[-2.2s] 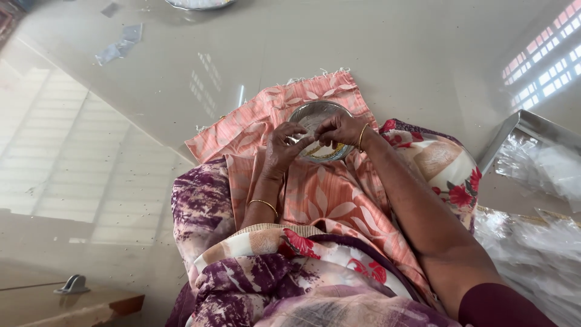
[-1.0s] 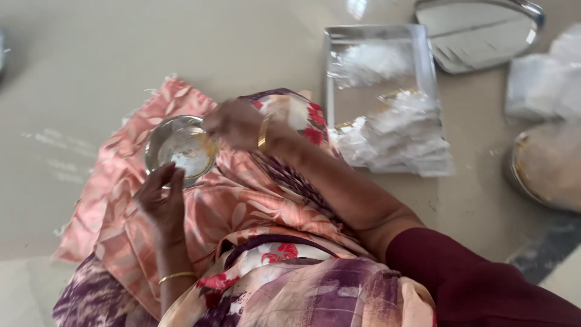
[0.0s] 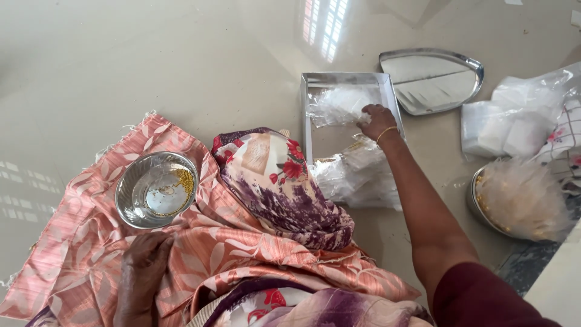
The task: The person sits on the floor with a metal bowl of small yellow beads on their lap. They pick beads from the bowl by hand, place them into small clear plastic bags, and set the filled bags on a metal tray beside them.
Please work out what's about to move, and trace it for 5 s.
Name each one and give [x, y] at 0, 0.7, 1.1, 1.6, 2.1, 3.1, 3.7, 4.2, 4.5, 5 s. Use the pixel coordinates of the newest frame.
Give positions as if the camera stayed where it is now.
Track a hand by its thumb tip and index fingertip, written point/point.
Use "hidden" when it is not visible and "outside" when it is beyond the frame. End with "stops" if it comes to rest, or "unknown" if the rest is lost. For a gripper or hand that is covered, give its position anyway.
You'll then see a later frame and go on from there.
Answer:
round steel bowl: [157, 190] [157, 190] [157, 190] [157, 190] [157, 190] [157, 190] [157, 190] [178, 183] [176, 184] [160, 192]
small clear plastic bag: hidden [367, 106] [274, 101] [126, 202] [124, 203] [110, 206] [109, 212] [119, 209] [113, 209] hidden
left hand: [172, 241]/[170, 236] [168, 243]/[168, 236] [145, 227]/[147, 228] [115, 212]/[124, 207] [106, 208]/[113, 208] [88, 205]/[98, 208] [102, 219]/[104, 204] [106, 217]/[103, 207] [99, 218]/[102, 214] [108, 207]/[102, 221]
right hand: [356, 122]/[361, 113] [374, 118]/[372, 113] [286, 94]/[284, 93] [138, 193]/[135, 191] [135, 191]/[135, 191] [124, 211]/[135, 200] [117, 218]/[127, 204] [192, 164]/[194, 146] [187, 162]/[188, 150] [173, 154]/[174, 156]

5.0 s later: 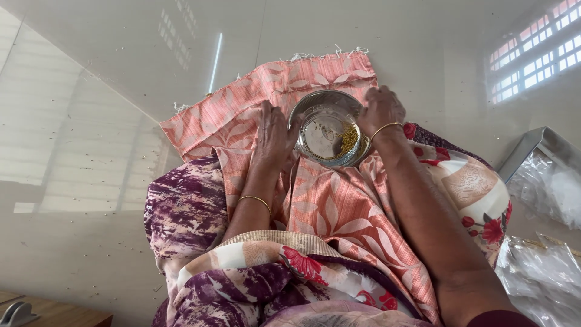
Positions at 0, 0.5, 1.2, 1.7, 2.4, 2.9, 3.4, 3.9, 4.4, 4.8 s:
small clear plastic bag: hidden hidden hidden hidden hidden hidden hidden hidden [280, 115] [234, 126]
small clear plastic bag: hidden hidden hidden [354, 89] [366, 82] [514, 126] hidden hidden hidden hidden
left hand: [298, 113]/[281, 119] [292, 129]/[285, 120] [295, 125]/[291, 116] [293, 127]/[289, 118] [291, 127]/[287, 118] [294, 126]/[288, 118] [293, 120]/[287, 118] [288, 119]/[282, 116] [290, 107]/[278, 123] [276, 105]/[275, 117]
right hand: [365, 106]/[363, 107] [362, 111]/[364, 101] [346, 109]/[350, 89] [356, 98]/[348, 83] [378, 77]/[372, 77] [538, 130]/[569, 124] [524, 112]/[536, 111] [326, 154]/[322, 141] [332, 132]/[330, 131] [341, 125]/[337, 123]

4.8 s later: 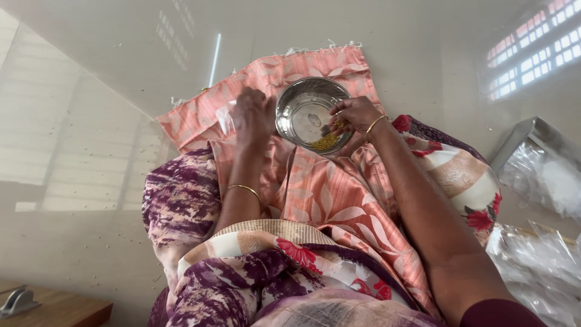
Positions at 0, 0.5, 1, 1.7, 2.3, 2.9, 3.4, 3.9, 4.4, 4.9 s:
small clear plastic bag: [227, 118] [202, 123] [282, 119] [320, 121] [313, 127] stops
pinch of yellow beads: [338, 125] [337, 129] [339, 124] [336, 126] [333, 127] [329, 116] [330, 116] [323, 124] [322, 134] [320, 131]
left hand: [269, 95]/[268, 108] [236, 125]/[215, 106] [277, 109]/[275, 102] [325, 139]/[324, 100] [313, 118]/[305, 124] [297, 123]/[298, 121] [305, 123]/[304, 125] [307, 125]/[304, 125] [306, 121]/[307, 123] [301, 118]/[303, 117]
right hand: [335, 115]/[332, 113] [334, 121]/[331, 120] [332, 111]/[331, 120] [326, 116]/[324, 123] [330, 120]/[328, 123] [337, 111]/[327, 106] [339, 110]/[328, 105] [328, 120]/[322, 114] [336, 104]/[338, 99] [330, 128]/[327, 127]

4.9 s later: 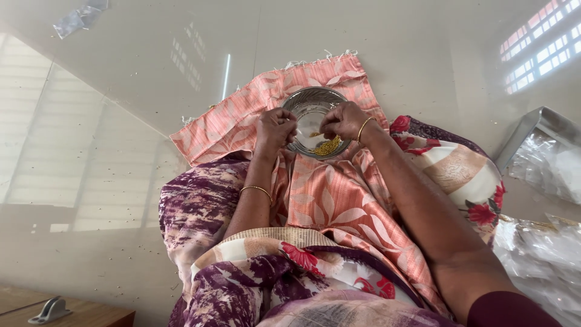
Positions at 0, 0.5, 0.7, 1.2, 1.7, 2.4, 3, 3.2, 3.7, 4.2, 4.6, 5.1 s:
small clear plastic bag: [309, 129] [307, 124] [308, 124] [314, 138] [310, 133] [366, 104] [459, 204] stops
pinch of yellow beads: [315, 134] [310, 132] [307, 129] [317, 144] [309, 141] [389, 167] [459, 189] [468, 193] hidden hidden hidden hidden
left hand: [294, 123]/[296, 121] [298, 120]/[295, 111] [305, 135]/[301, 124] [301, 145]/[303, 143] [295, 149]/[298, 145] [301, 146]/[303, 141] [298, 151]/[299, 146] stops
right hand: [324, 131]/[321, 130] [319, 126]/[316, 128] [321, 126]/[317, 127] [328, 125]/[322, 128] [319, 135]/[319, 132] [388, 108]/[380, 103] [461, 203]/[464, 199] [518, 180]/[522, 179] [524, 164]/[533, 158] [519, 173]/[521, 173] [493, 176]/[499, 176] [517, 163]/[516, 155]

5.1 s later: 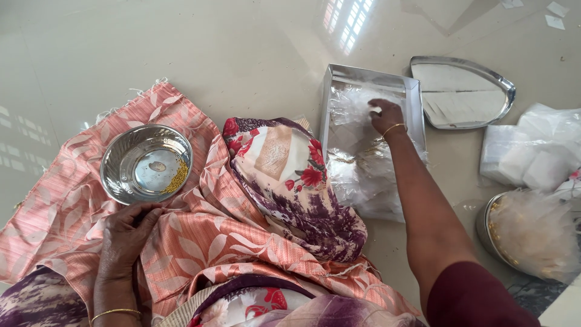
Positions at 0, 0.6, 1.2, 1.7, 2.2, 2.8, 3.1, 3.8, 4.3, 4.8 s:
small clear plastic bag: hidden [372, 111] [387, 100] [265, 90] [133, 165] [140, 170] [155, 170] [146, 169] [152, 179] [144, 178]
left hand: [160, 212]/[161, 205] [160, 212]/[160, 204] [157, 210]/[158, 202] [151, 195]/[155, 190] [128, 176]/[136, 174] [130, 174]/[134, 174] [148, 177]/[147, 175] [142, 168]/[123, 182] [134, 173]/[130, 178] [129, 183]/[132, 177]
right hand: [368, 113]/[365, 107] [374, 120]/[374, 113] [386, 104]/[386, 105] [277, 94]/[273, 92] [143, 162]/[141, 164] [148, 160]/[148, 162] [145, 156]/[124, 138] [153, 167]/[168, 166] [155, 164]/[165, 170] [144, 166]/[153, 165]

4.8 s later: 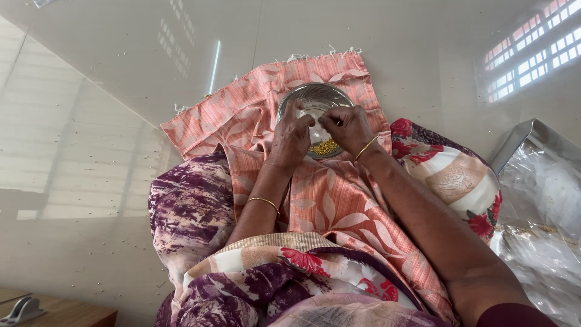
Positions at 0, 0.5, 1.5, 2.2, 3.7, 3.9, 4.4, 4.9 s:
small clear plastic bag: [315, 129] [310, 128] [307, 133] [314, 141] [463, 211] [449, 217] stops
small clear plastic bag: hidden hidden hidden hidden hidden hidden [530, 184] [545, 187]
left hand: [304, 127]/[310, 123] [299, 125]/[301, 124] [298, 129]/[304, 121] [303, 138]/[307, 128] [290, 128]/[290, 127] [285, 130]/[285, 128] stops
right hand: [320, 119]/[325, 122] [318, 150]/[323, 145] [317, 149]/[315, 152] [323, 122]/[310, 123] [506, 206]/[501, 205] [480, 222]/[483, 216] [507, 191]/[528, 196] [537, 200]/[538, 202]

